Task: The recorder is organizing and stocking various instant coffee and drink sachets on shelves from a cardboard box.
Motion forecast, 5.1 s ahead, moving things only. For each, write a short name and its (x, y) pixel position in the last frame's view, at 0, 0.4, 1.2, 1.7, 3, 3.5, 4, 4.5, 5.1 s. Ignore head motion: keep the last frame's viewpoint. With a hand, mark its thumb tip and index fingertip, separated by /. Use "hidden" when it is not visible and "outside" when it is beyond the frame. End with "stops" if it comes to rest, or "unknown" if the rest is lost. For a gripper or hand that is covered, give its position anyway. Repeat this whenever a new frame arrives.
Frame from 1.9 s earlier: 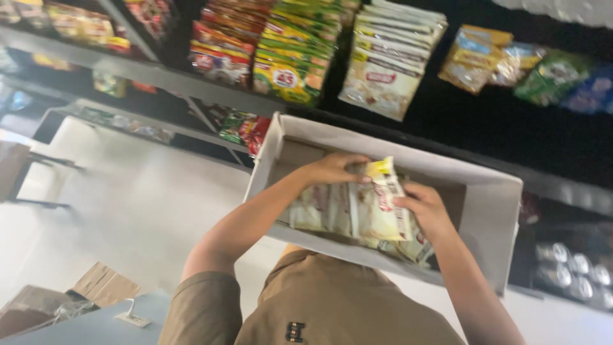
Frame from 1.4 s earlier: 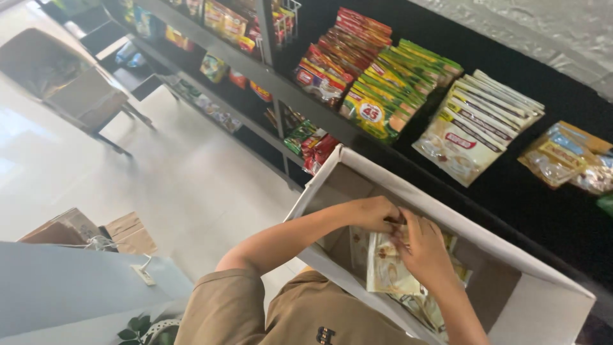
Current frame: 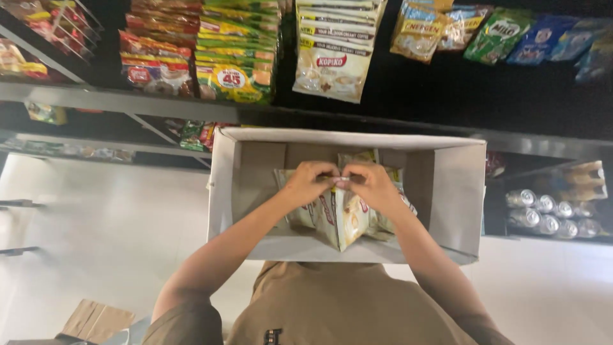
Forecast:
cream Kopiko coffee sachet: (352, 216) (363, 219) (368, 218) (369, 222) (361, 218) (363, 224) (366, 221) (378, 221) (373, 214)
left hand: (335, 182)/(336, 176) (340, 188)/(339, 181) (339, 206)/(337, 200) (340, 220)/(333, 206) (337, 210)/(337, 199) (336, 232)/(336, 214) (332, 240)/(334, 223) (334, 231)/(333, 214) (349, 182)/(345, 169)
right hand: (336, 184)/(344, 180) (344, 193)/(349, 178) (343, 212)/(348, 199) (350, 217)/(348, 200) (345, 211)/(349, 206) (351, 231)/(349, 222) (353, 237)/(351, 227) (363, 231)/(364, 224) (347, 202)/(349, 185)

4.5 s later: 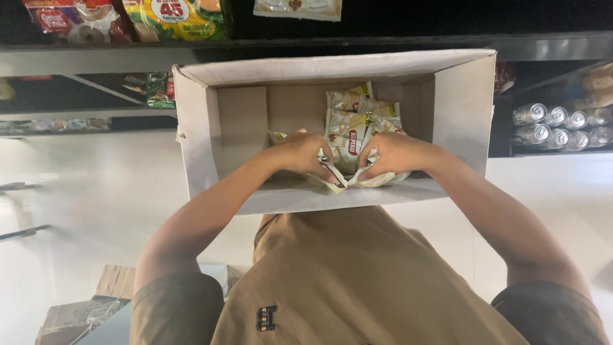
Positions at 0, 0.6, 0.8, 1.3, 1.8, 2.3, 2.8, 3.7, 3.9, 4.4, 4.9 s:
cream Kopiko coffee sachet: hidden hidden (332, 144) (319, 159) (322, 158) (319, 167) (319, 169) (313, 170) (312, 170) (318, 173) (318, 171)
cream Kopiko coffee sachet: hidden hidden (356, 124) (342, 160) (351, 163) (357, 169) (355, 172) (356, 168) (355, 166) (360, 170) (359, 173)
left hand: (331, 186)/(328, 167) (343, 131)/(338, 116) (325, 118)/(326, 107) (335, 133)/(333, 122) (334, 121)/(330, 119) (331, 132)/(330, 126) (330, 141)/(328, 136) (328, 169)/(328, 152) (330, 163)/(329, 154) (335, 170)/(332, 149) (333, 174)/(333, 155)
right hand: (362, 183)/(362, 175) (342, 154)/(343, 135) (365, 120)/(365, 111) (336, 134)/(337, 103) (333, 129)/(340, 120) (336, 143)/(342, 127) (335, 151)/(341, 136) (340, 176)/(336, 153) (338, 168)/(341, 154) (344, 171)/(342, 153) (339, 176)/(342, 160)

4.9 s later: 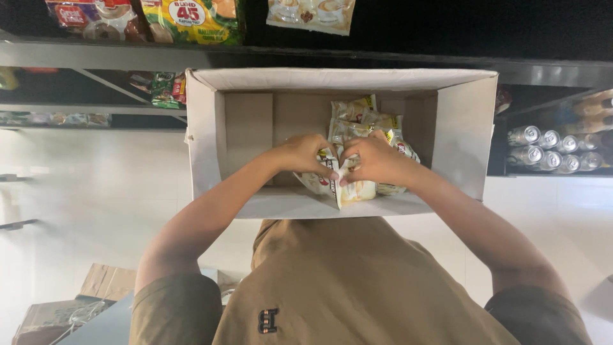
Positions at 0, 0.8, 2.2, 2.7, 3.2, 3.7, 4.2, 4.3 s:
cream Kopiko coffee sachet: (319, 178) (319, 176) (309, 178) (299, 156) (315, 107) outside (312, 8) (313, 3)
cream Kopiko coffee sachet: (359, 182) (362, 182) (373, 181) (384, 164) (329, 161) stops
left hand: (334, 182)/(334, 163) (333, 191)/(330, 177) (319, 189)/(327, 173) (306, 154)/(305, 144) (293, 88)/(287, 79) (273, 51)/(267, 44) (292, 77)/(286, 42) (293, 77)/(288, 41)
right hand: (340, 184)/(343, 169) (343, 193)/(344, 183) (352, 185)/(353, 177) (364, 169)/(361, 158) (339, 98)/(339, 97) outside (304, 41)/(292, 19) (296, 45)/(282, 28)

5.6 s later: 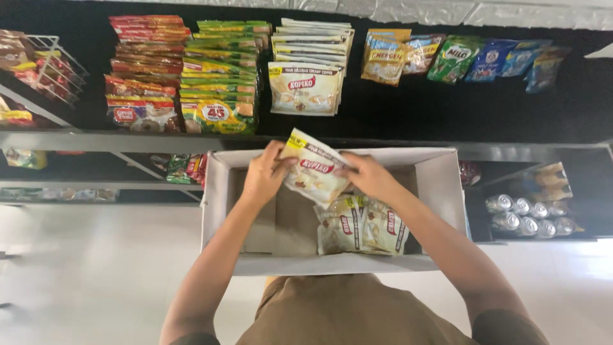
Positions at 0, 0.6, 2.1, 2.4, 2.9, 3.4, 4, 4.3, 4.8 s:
cream Kopiko coffee sachet: (315, 169) (304, 94) (309, 90) (309, 90) (309, 90) hidden hidden hidden hidden
cream Kopiko coffee sachet: (340, 226) (340, 226) (324, 186) (327, 167) (323, 127) (310, 117) (305, 101) (308, 99) (306, 96)
left hand: (295, 160)/(287, 151) (290, 146)/(285, 132) (306, 162)/(309, 153) (298, 140)/(299, 137) (288, 131)/(288, 132) (280, 128)/(281, 128) (282, 139)/(274, 128) (291, 138)/(288, 129) (307, 132)/(303, 123)
right hand: (336, 173)/(337, 159) (320, 89)/(319, 68) (343, 171)/(344, 165) (341, 152)/(345, 143) (338, 116)/(345, 100) (299, 104)/(304, 86) (284, 104)/(288, 77) (287, 130)/(284, 114) (335, 119)/(338, 113)

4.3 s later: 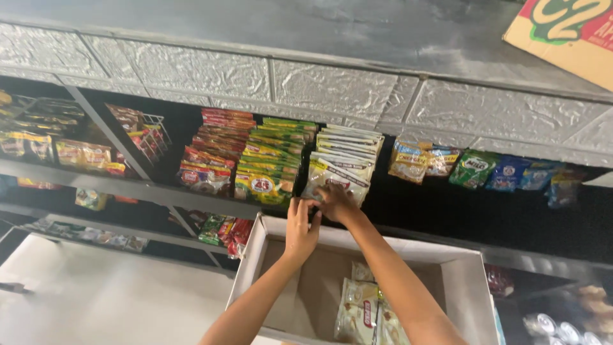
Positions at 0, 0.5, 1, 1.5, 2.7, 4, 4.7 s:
cream Kopiko coffee sachet: (358, 311) (358, 311) (358, 311) (358, 311) (362, 208) (337, 177) (338, 183)
left hand: (318, 213)/(316, 204) (333, 210)/(331, 201) (332, 201)/(324, 204) (348, 222)/(349, 212) (335, 211)/(330, 202) (332, 202)/(328, 192) (330, 201)/(325, 192)
right hand: (317, 205)/(317, 191) (361, 202)/(364, 197) (337, 204)/(340, 194) (381, 213)/(376, 210) (381, 219)/(385, 210) (338, 201)/(339, 193) (351, 185)/(370, 166)

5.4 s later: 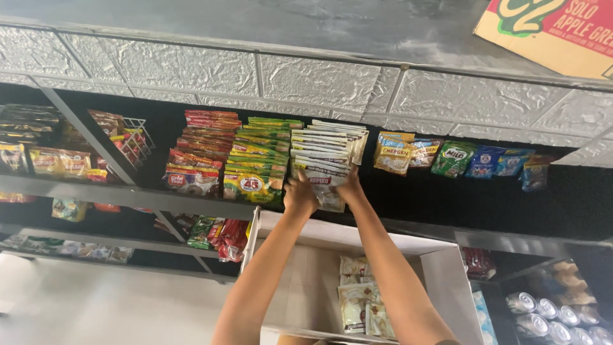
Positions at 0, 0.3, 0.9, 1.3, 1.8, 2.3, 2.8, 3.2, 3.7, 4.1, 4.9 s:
left hand: (313, 199)/(296, 169) (309, 192)/(297, 168) (322, 204)/(302, 180) (325, 207)/(306, 182) (317, 208)/(305, 183) (316, 197)/(302, 170) (317, 181)/(291, 151) (322, 172)/(292, 147) (321, 165)/(289, 147) (313, 150)/(291, 146) (307, 168)/(293, 145)
right hand: (329, 185)/(350, 159) (329, 182)/(354, 157) (337, 165)/(361, 158) (335, 153)/(355, 144) (307, 171)/(326, 137) (319, 183)/(325, 151) (324, 203)/(331, 167) (329, 192)/(346, 153) (327, 188)/(353, 150) (328, 179)/(355, 148) (328, 172)/(346, 145)

